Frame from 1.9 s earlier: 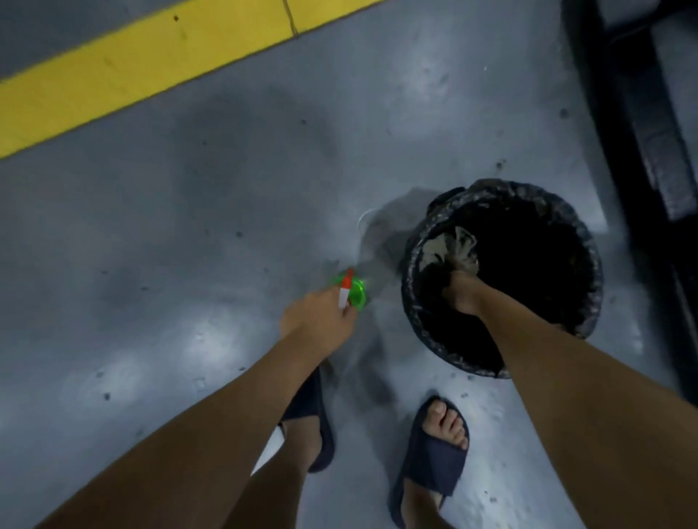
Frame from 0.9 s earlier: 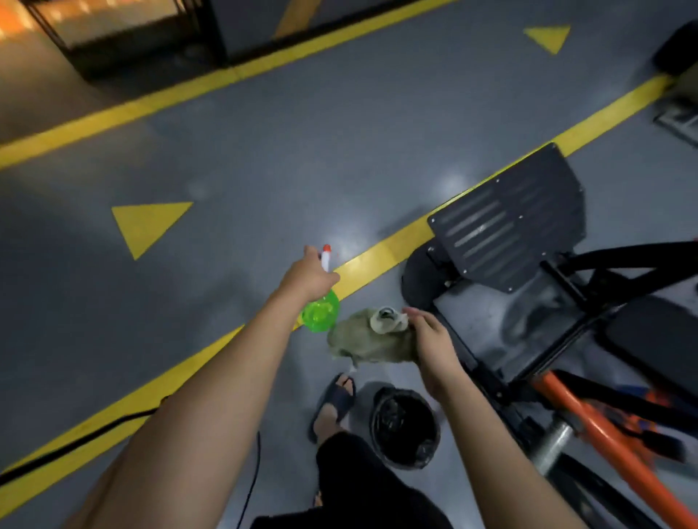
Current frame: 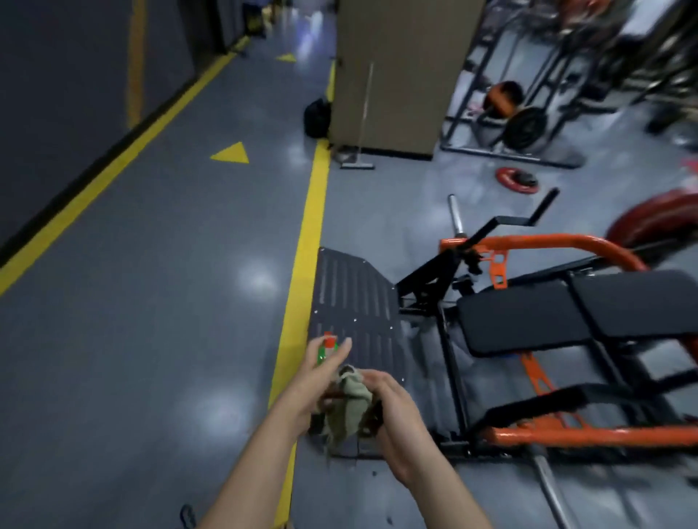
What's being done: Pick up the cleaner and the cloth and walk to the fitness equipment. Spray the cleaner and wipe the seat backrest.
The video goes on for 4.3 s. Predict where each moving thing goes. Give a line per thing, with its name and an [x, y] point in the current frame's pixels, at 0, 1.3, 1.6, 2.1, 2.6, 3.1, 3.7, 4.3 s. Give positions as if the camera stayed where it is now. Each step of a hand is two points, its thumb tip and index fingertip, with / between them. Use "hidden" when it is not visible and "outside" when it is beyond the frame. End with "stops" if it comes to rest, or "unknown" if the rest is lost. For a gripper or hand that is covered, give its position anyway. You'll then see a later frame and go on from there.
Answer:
green spray bottle: [326, 354] [591, 319] [604, 297] [613, 257] [615, 276] [613, 340] [637, 352] [644, 357]
pale green cleaning cloth: [348, 406] [563, 295] [578, 249] [593, 203] [614, 204] [653, 244] [650, 263] [632, 265]
left hand: [351, 338]/[343, 339] [601, 250]/[602, 254] [592, 231]/[593, 233] [610, 194]/[607, 195] [632, 195]/[628, 198] [680, 239]/[677, 240] [683, 262]/[679, 266] [663, 264]/[658, 269]
right hand: [363, 386]/[349, 381] [615, 296]/[612, 299] [632, 284]/[629, 285] [641, 247]/[639, 250] [633, 269]/[638, 270] [629, 342]/[637, 350] [665, 355]/[663, 370] [649, 349]/[677, 375]

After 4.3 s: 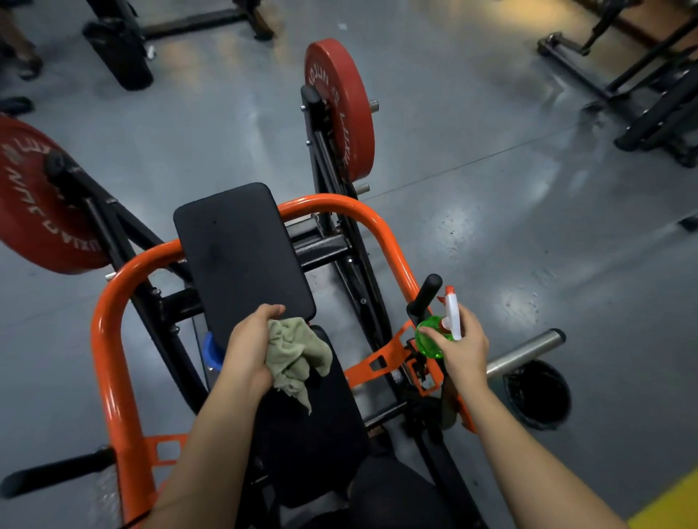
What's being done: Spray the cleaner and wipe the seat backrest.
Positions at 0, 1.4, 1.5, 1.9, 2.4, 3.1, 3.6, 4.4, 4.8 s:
pale green cleaning cloth: [294, 354] [239, 244] [249, 236] [268, 243] [239, 194] [240, 198] [261, 257] [249, 234] [258, 232]
left hand: [283, 309]/[289, 313] [169, 281]/[164, 290] [182, 250]/[171, 258] [197, 230]/[171, 230] stops
right hand: [422, 329]/[445, 304] [243, 226]/[244, 224] [253, 219]/[252, 212] [255, 258]/[258, 238] [231, 187]/[242, 181] [230, 183]/[242, 179] [255, 256]/[267, 251] [251, 228]/[251, 214] [257, 225]/[262, 216]

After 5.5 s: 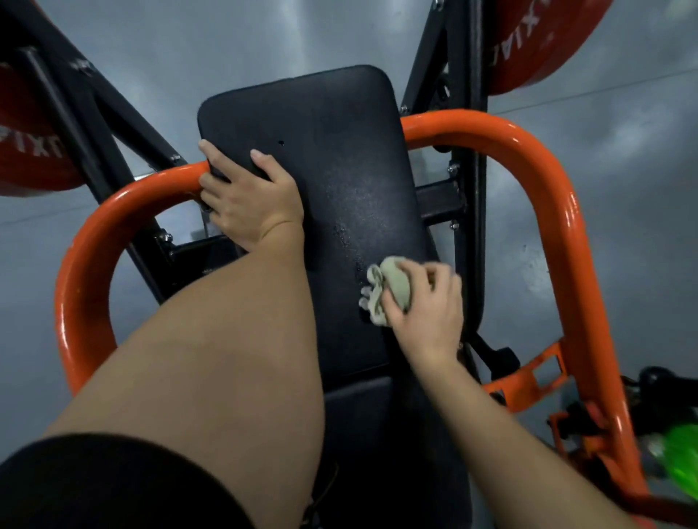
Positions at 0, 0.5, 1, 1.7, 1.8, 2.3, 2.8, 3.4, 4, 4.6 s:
pale green cleaning cloth: [387, 290] [395, 230] [395, 282] [365, 195] [342, 144] [327, 108] [213, 128] [279, 120] [348, 120] [352, 105]
left hand: [252, 153]/[197, 145] [252, 154]/[195, 144] [253, 155]/[197, 146] [254, 158]/[203, 152] [254, 155]/[203, 150] [257, 157]/[206, 152] [260, 168]/[226, 178] [258, 163]/[204, 155] [257, 157]/[201, 150] [256, 157]/[202, 151]
right hand: [386, 289]/[400, 266] [401, 213]/[422, 194] [376, 273]/[390, 252] [338, 192]/[358, 170] [317, 136]/[336, 112] [315, 130]/[302, 119] [195, 120]/[144, 85] [292, 123]/[250, 105] [356, 135]/[324, 99] [356, 124]/[341, 72]

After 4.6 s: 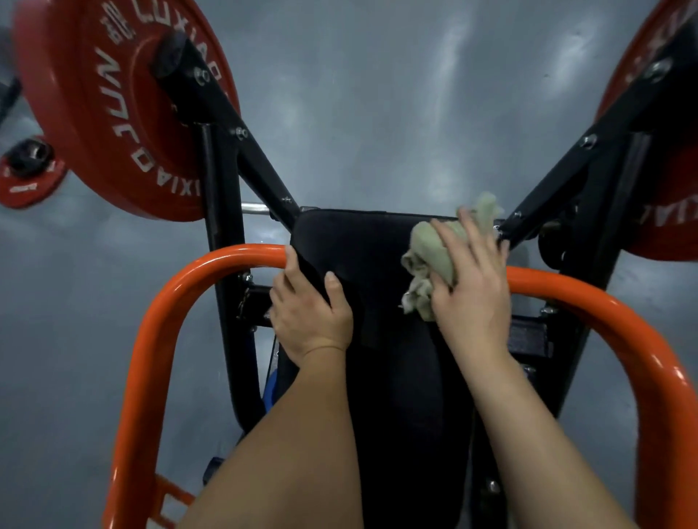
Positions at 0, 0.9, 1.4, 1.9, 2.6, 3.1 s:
pale green cleaning cloth: [436, 256] [408, 319] [367, 462] [411, 419] [374, 455] [371, 469]
left hand: [328, 274]/[287, 251] [330, 271]/[285, 248] [310, 287]/[279, 259] [289, 409]/[285, 386] [271, 441]/[295, 429] [250, 461]/[278, 457]
right hand: [435, 274]/[436, 224] [401, 338]/[407, 285] [356, 509]/[358, 449] [400, 431]/[446, 383] [357, 466]/[398, 411] [358, 476]/[389, 471]

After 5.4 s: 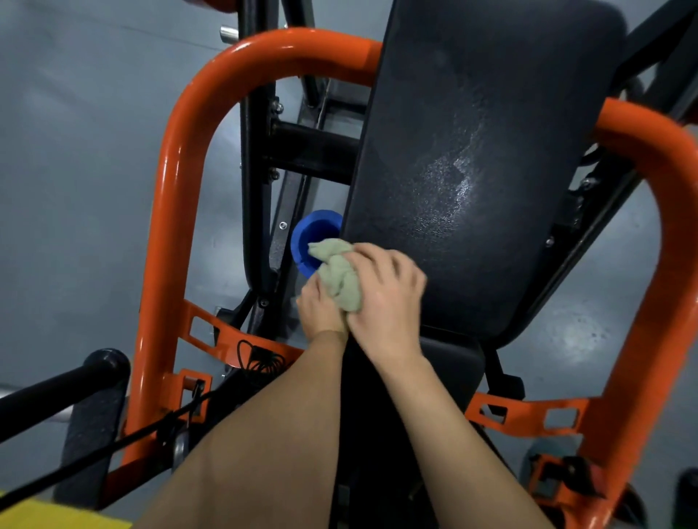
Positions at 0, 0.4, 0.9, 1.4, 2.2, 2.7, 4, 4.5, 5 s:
pale green cleaning cloth: [338, 273] [444, 274] [393, 289] [385, 272] [426, 212] [369, 230] [485, 114] [475, 101] [435, 107]
left hand: [320, 269]/[335, 274] [316, 268]/[332, 271] [317, 273]/[326, 270] [316, 278]/[322, 275] [315, 275]/[331, 273] [315, 284]/[331, 288] [321, 214]/[347, 223] [319, 208]/[334, 215] [321, 207]/[338, 215]
right hand: [357, 299]/[354, 253] [448, 293]/[466, 262] [401, 314]/[409, 272] [368, 284]/[392, 253] [400, 213]/[451, 180] [344, 277]/[337, 243] [485, 121]/[508, 82] [480, 106]/[498, 76] [427, 140]/[421, 109]

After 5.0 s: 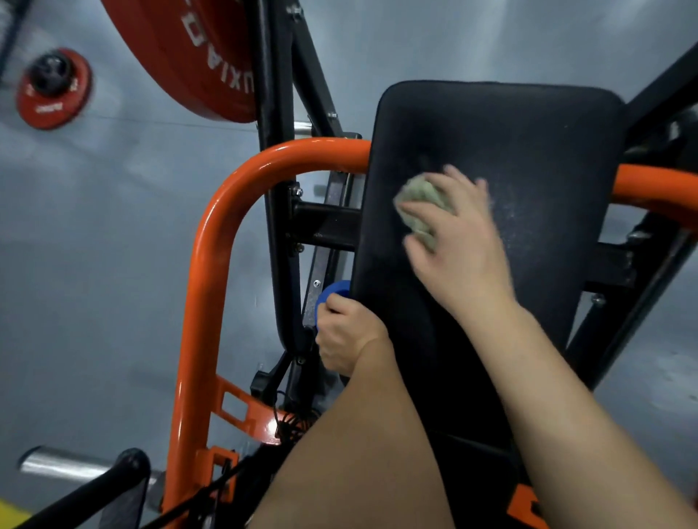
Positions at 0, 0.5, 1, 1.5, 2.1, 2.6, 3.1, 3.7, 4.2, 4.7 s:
pale green cleaning cloth: [423, 205] [439, 190] [480, 247] [359, 240] [372, 253] [390, 122] [544, 133] [595, 164] [410, 235] [393, 236]
right hand: [419, 237]/[410, 207] [425, 203]/[419, 175] [469, 252]/[478, 215] [368, 256]/[347, 233] [363, 278]/[381, 225] [382, 134]/[400, 88] [541, 124]/[582, 93] [598, 157]/[638, 116] [419, 263]/[421, 210] [399, 277]/[408, 219]

